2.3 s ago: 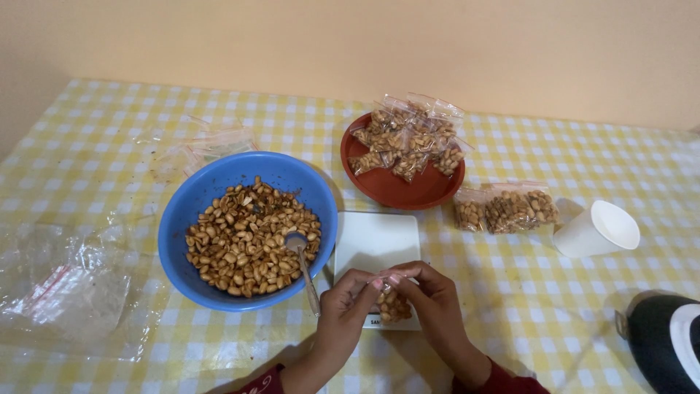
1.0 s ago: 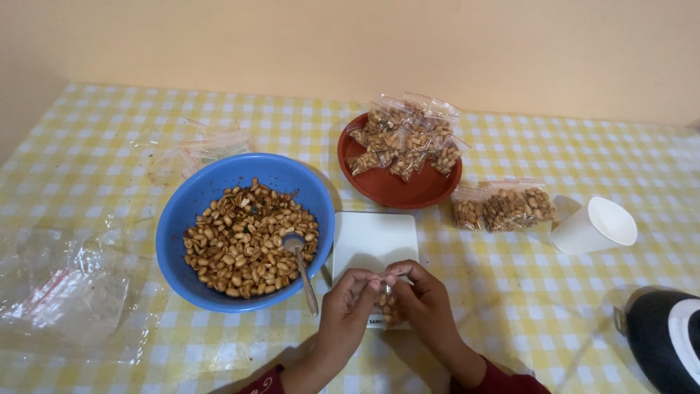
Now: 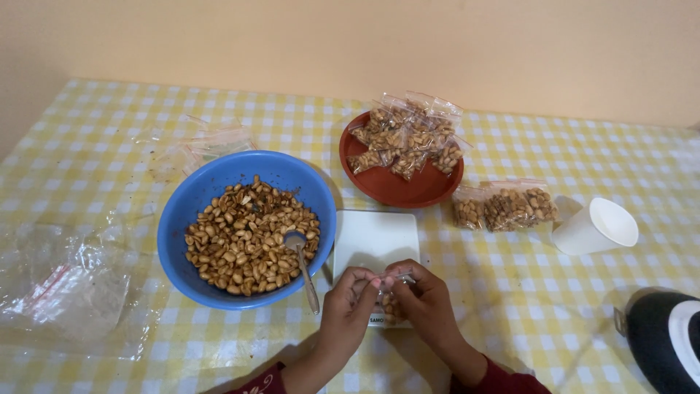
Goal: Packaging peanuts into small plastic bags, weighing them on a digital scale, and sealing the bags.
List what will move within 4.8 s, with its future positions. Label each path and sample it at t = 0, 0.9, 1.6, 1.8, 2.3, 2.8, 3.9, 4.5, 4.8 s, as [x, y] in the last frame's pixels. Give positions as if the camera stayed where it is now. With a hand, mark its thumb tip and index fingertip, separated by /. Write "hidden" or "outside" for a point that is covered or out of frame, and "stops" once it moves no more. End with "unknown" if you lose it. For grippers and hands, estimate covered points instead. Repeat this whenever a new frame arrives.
small clear bag of peanuts: [388, 301] [387, 301] [389, 298] [389, 297] [386, 292] [380, 257] [378, 258] [377, 268] [377, 272]
left hand: [378, 283]/[379, 285] [377, 284]/[382, 284] [372, 277]/[374, 279] [379, 278]/[376, 280] [368, 274]/[369, 274] [388, 280]/[367, 254] [382, 282]/[368, 261] [376, 276]/[379, 274] [381, 278]/[379, 281]
right hand: [388, 278]/[385, 280] [388, 282]/[386, 282] [390, 274]/[381, 274] [389, 276]/[385, 276] [402, 262]/[387, 270] [385, 280]/[391, 260] [387, 277]/[388, 261] [385, 276]/[378, 266] [385, 277]/[380, 271]

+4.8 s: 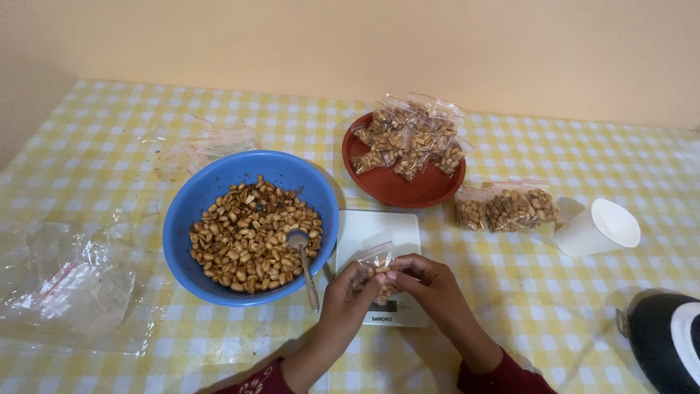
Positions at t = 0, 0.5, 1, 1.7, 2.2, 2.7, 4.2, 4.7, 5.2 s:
small clear bag of peanuts: [378, 270] [383, 278] [385, 285] [382, 281] [381, 280] [383, 276] [385, 261] [476, 210] [477, 207]
left hand: [382, 277]/[380, 280] [384, 280]/[376, 276] [383, 280]/[380, 272] [378, 276]/[384, 268] [377, 274]/[381, 272] [386, 280]/[386, 269] [376, 275]/[375, 261] [377, 276]/[380, 267] [379, 276]/[381, 270]
right hand: [386, 275]/[381, 270] [386, 276]/[380, 274] [389, 280]/[388, 277] [386, 277]/[381, 283] [384, 279]/[380, 279] [388, 276]/[386, 280] [399, 275]/[394, 255] [485, 217]/[489, 208] [481, 219]/[481, 209]

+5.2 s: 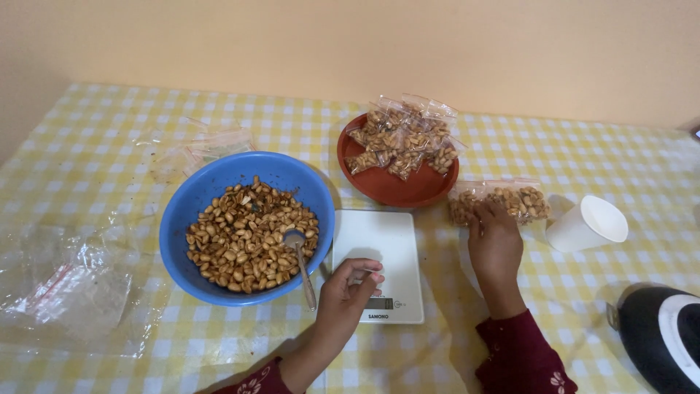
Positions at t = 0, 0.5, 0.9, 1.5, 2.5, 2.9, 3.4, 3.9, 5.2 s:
small clear bag of peanuts: [404, 162] [404, 162] [404, 162] [408, 163] [370, 258] [371, 257] [372, 257] [371, 256] [386, 276]
left hand: [377, 275]/[379, 269] [377, 273]/[381, 269] [382, 275]/[384, 281] [377, 274]/[372, 294] [373, 276]/[360, 244] [354, 263]/[357, 240] [354, 262]/[358, 240] [355, 262]/[356, 240] [374, 273]/[383, 257]
right hand: [476, 218]/[476, 208] [471, 221]/[467, 215] [422, 204]/[421, 195] [405, 170]/[421, 163] [414, 239]/[415, 239] [432, 229]/[430, 232] [382, 258]/[396, 236] [375, 270]/[388, 242] [407, 259]/[401, 257]

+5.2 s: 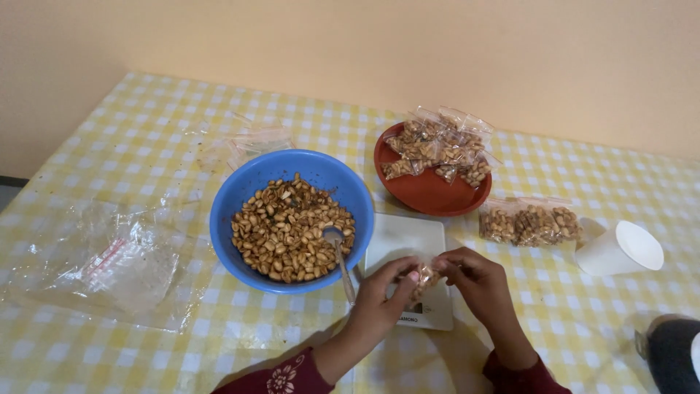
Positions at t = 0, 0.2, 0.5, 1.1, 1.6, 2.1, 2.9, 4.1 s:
small clear bag of peanuts: [423, 278] [426, 248] [405, 258] [405, 258] [410, 258] [383, 272] [310, 312] [284, 233]
left hand: [413, 274]/[420, 261] [420, 283]/[416, 254] [420, 284]/[425, 266] [407, 279]/[406, 275] [411, 273]/[409, 274] [420, 296]/[416, 293] [337, 318]/[325, 265] [303, 243]/[287, 212]
right hand: [441, 264]/[435, 263] [453, 251]/[448, 243] [426, 272]/[421, 261] [412, 282]/[408, 276] [414, 283]/[411, 278] [431, 296]/[435, 305] [332, 291]/[343, 307] [345, 281]/[333, 275]

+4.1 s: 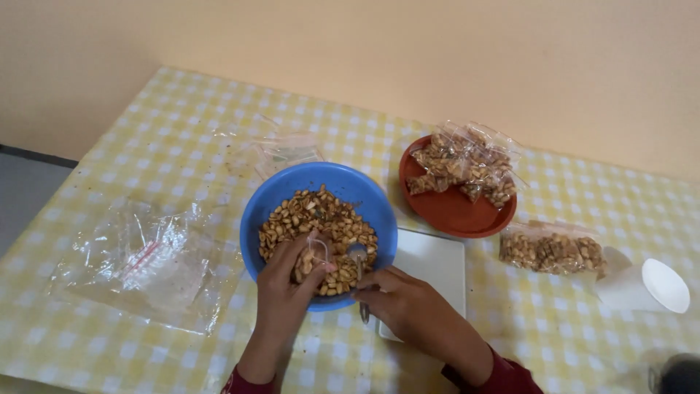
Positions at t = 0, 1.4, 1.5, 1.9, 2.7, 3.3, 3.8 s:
small clear bag of peanuts: [314, 258] [331, 274] [331, 274] [328, 269] [330, 272] [326, 267] [386, 315]
metal spoon: [360, 275] [384, 259] [386, 256] [398, 249] [376, 262] [400, 240] [464, 221]
left hand: [330, 267]/[317, 235] [350, 285]/[332, 249] [341, 273]/[328, 248] [345, 276]/[325, 248] [350, 284]/[331, 246] [345, 276]/[322, 245] [418, 323]/[407, 292]
right hand: [369, 307]/[357, 299] [410, 246]/[411, 243] [415, 243]/[414, 240] [426, 261]/[428, 256] [401, 255]/[401, 251] [430, 235]/[431, 230] [504, 228]/[499, 226]

